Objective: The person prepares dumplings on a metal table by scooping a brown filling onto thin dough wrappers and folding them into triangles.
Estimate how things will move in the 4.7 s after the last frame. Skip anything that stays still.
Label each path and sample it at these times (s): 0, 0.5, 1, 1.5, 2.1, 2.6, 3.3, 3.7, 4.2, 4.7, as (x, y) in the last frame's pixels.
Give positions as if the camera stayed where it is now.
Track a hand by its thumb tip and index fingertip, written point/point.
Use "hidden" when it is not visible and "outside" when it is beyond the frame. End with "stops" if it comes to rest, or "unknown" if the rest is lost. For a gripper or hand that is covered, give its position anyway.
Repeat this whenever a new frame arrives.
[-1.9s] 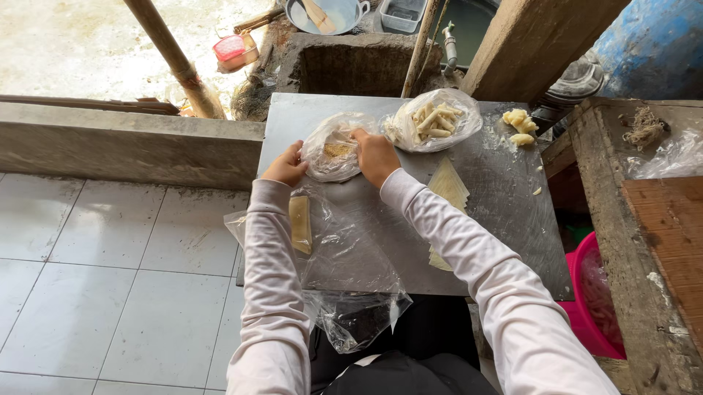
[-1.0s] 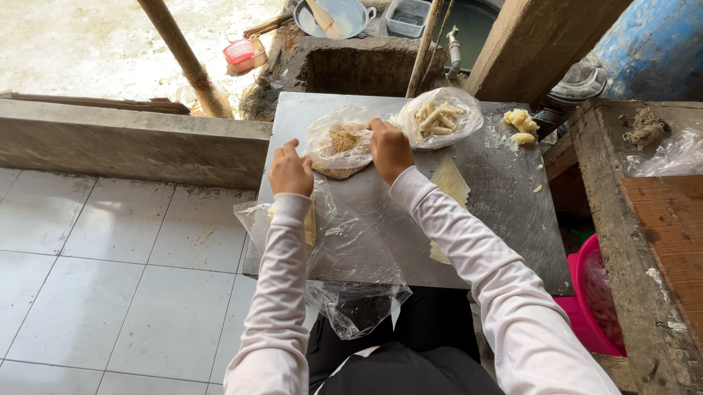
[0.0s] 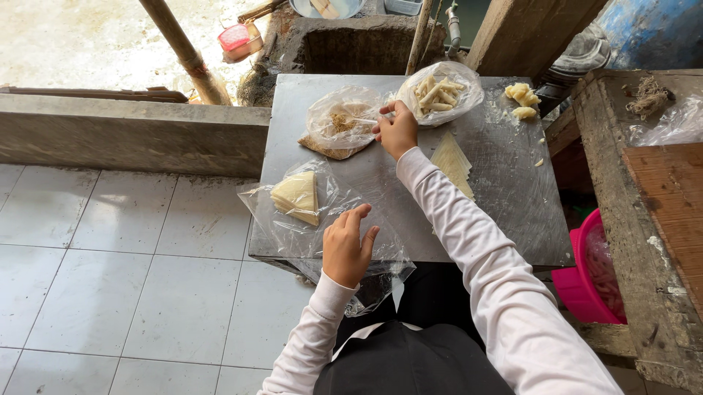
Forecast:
small clear plastic spoon: (362, 121) (408, 132) (473, 214) (481, 222) (378, 107) (351, 120) stops
left hand: (376, 227)/(366, 207) (416, 230)/(410, 206) (433, 227)/(431, 201) (431, 228)/(426, 200) (429, 236)/(426, 208) (436, 230)/(427, 202) (451, 225)/(455, 197) (446, 227)/(458, 201) (453, 216)/(460, 202) (451, 212)/(450, 190)
right hand: (380, 117)/(381, 111) (439, 136)/(441, 129) (505, 214)/(504, 207) (511, 232)/(510, 222) (392, 104)/(396, 99) (478, 193)/(488, 180) (473, 224)/(480, 205) (467, 222)/(479, 207) (458, 227)/(469, 200) (457, 213)/(461, 185)

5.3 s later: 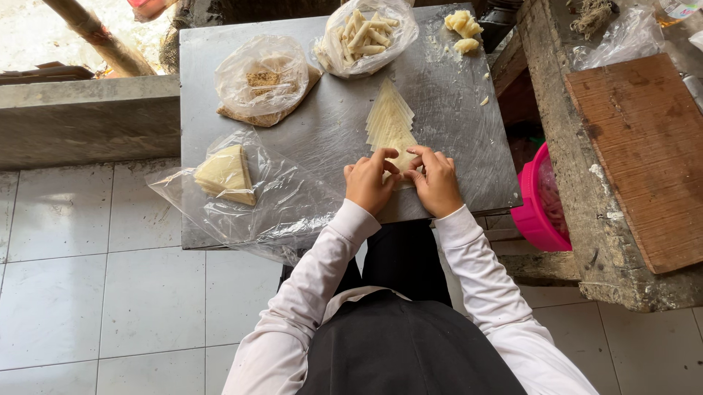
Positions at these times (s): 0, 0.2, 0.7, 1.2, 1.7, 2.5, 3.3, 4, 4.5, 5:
left hand: (399, 175)/(394, 154) (399, 177)/(398, 160) (396, 174)/(397, 156) (394, 166)/(395, 151) (391, 165)/(392, 149) (393, 151)/(367, 119) (388, 171)/(389, 132) (387, 168)/(394, 144) (397, 169)/(401, 147) (397, 169)/(401, 146)
right hand: (404, 171)/(408, 148) (407, 177)/(408, 153) (406, 172)/(406, 151) (404, 168)/(406, 147) (403, 165)/(403, 146) (407, 137)/(420, 124) (414, 165)/(409, 140) (413, 168)/(417, 145) (402, 168)/(413, 149) (403, 169)/(414, 149)

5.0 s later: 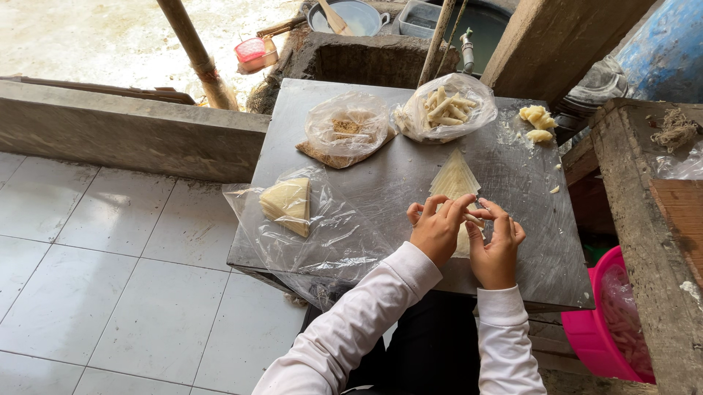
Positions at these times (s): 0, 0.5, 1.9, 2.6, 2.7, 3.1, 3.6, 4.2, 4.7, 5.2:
thin triangular dough wrapper: (473, 218) (472, 218) (474, 217) (473, 216) (474, 216) (473, 218) (473, 218) (473, 219) (482, 200) (423, 106)
left hand: (459, 220)/(470, 196) (463, 217)/(469, 195) (463, 212)/(467, 194) (463, 210)/(465, 192) (463, 210)/(465, 192) (461, 212)/(465, 194) (463, 211)/(465, 193) (461, 212)/(464, 194) (449, 208)/(451, 186) (445, 218)/(450, 192)
right hand: (467, 220)/(483, 202) (468, 221)/(485, 203) (470, 220)/(488, 203) (473, 220)/(488, 204) (474, 220)/(489, 205) (473, 223)/(488, 206) (475, 222)/(491, 206) (474, 223)/(489, 208) (488, 208)/(502, 196) (408, 111)/(420, 98)

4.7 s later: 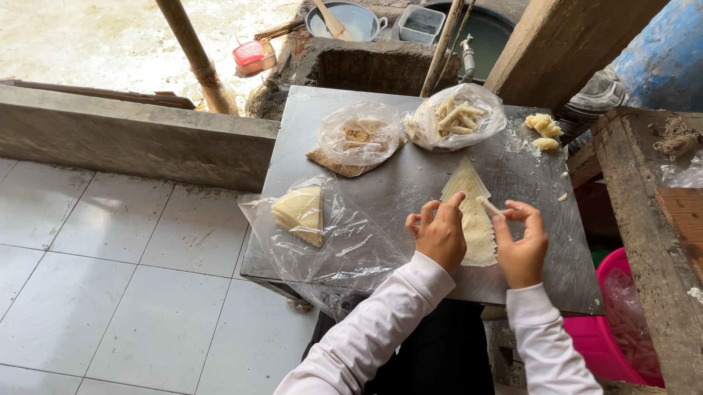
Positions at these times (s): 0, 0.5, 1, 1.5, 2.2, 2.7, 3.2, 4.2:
small clear plastic spoon: (366, 144) (366, 144) (362, 140) (370, 128) (377, 142) (388, 145) (487, 195) (497, 242)
thin triangular dough wrapper: (490, 207) (433, 113) hidden hidden hidden hidden hidden hidden
left hand: (457, 215)/(461, 193) (453, 225)/(458, 199) (463, 230)/(460, 214) (457, 229)/(458, 218) (454, 233)/(456, 223) (455, 234)/(458, 218) (456, 250)/(449, 224) (458, 248)/(457, 225)
right hand: (496, 215)/(510, 204) (418, 117)/(430, 105) (367, 145)/(368, 135) (383, 131)/(386, 128) (392, 145)/(392, 147) (408, 149)/(405, 151) (521, 208)/(512, 208) (527, 248)/(525, 243)

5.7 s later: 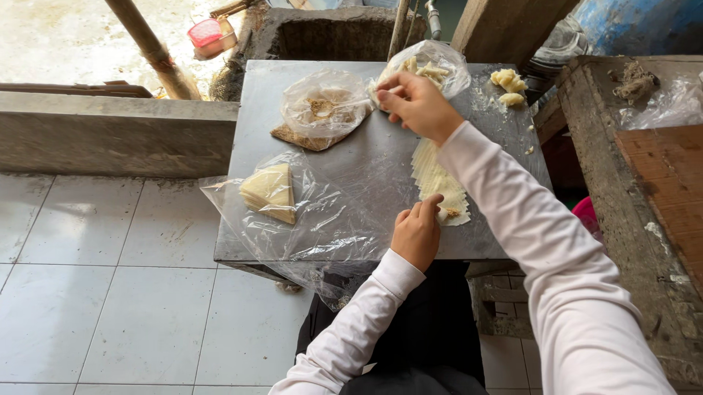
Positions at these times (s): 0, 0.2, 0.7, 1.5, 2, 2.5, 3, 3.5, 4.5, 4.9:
thin triangular dough wrapper: (449, 203) (449, 203) (455, 208) (454, 206) (452, 201) (450, 198) (446, 191) (449, 195) (446, 187) (442, 195)
left hand: (435, 215)/(439, 197) (435, 216)/(442, 197) (443, 219)/(453, 204) (444, 217)/(452, 204) (440, 209)/(446, 191) (438, 209)/(443, 190) (451, 203)/(433, 185) (441, 202)/(441, 190) (437, 197)/(439, 185) (440, 205)/(427, 174)
right hand: (381, 95)/(380, 95) (458, 142)/(459, 126) (470, 222)/(475, 208) (467, 216)/(469, 199) (455, 209)/(465, 183) (455, 208)/(456, 181) (448, 204)/(454, 180) (452, 203)/(454, 184) (451, 195)/(450, 178) (447, 198)/(449, 177)

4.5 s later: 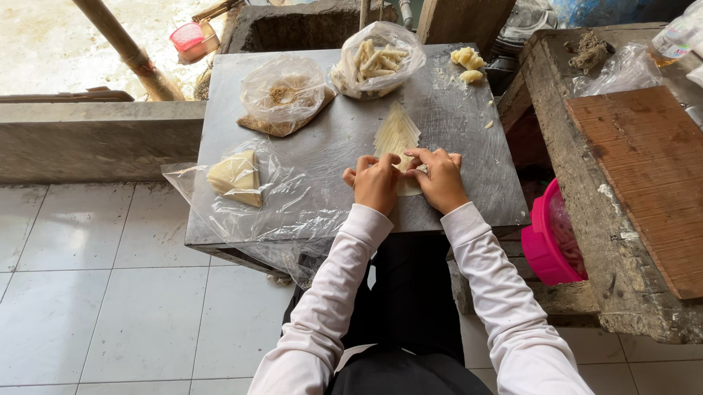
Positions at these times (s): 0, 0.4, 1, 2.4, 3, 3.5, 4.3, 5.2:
small clear plastic spoon: (297, 91) (297, 91) (297, 91) (295, 92) (296, 102) (290, 93) (301, 105) (431, 175)
thin triangular dough wrapper: (404, 163) (400, 170) (396, 151) hidden hidden hidden hidden hidden
left hand: (397, 173)/(398, 161) (400, 181)/(384, 150) (402, 185)/(376, 146) (394, 180)/(380, 157) (395, 182)/(382, 164) (392, 190)/(386, 167) (394, 184)/(383, 167) (391, 191)/(378, 165)
right hand: (409, 170)/(406, 153) (405, 173)/(404, 152) (390, 132)/(400, 109) (309, 90)/(312, 79) (313, 110)/(316, 98) (308, 90)/(304, 89) (320, 112)/(322, 102) (458, 183)/(455, 173)

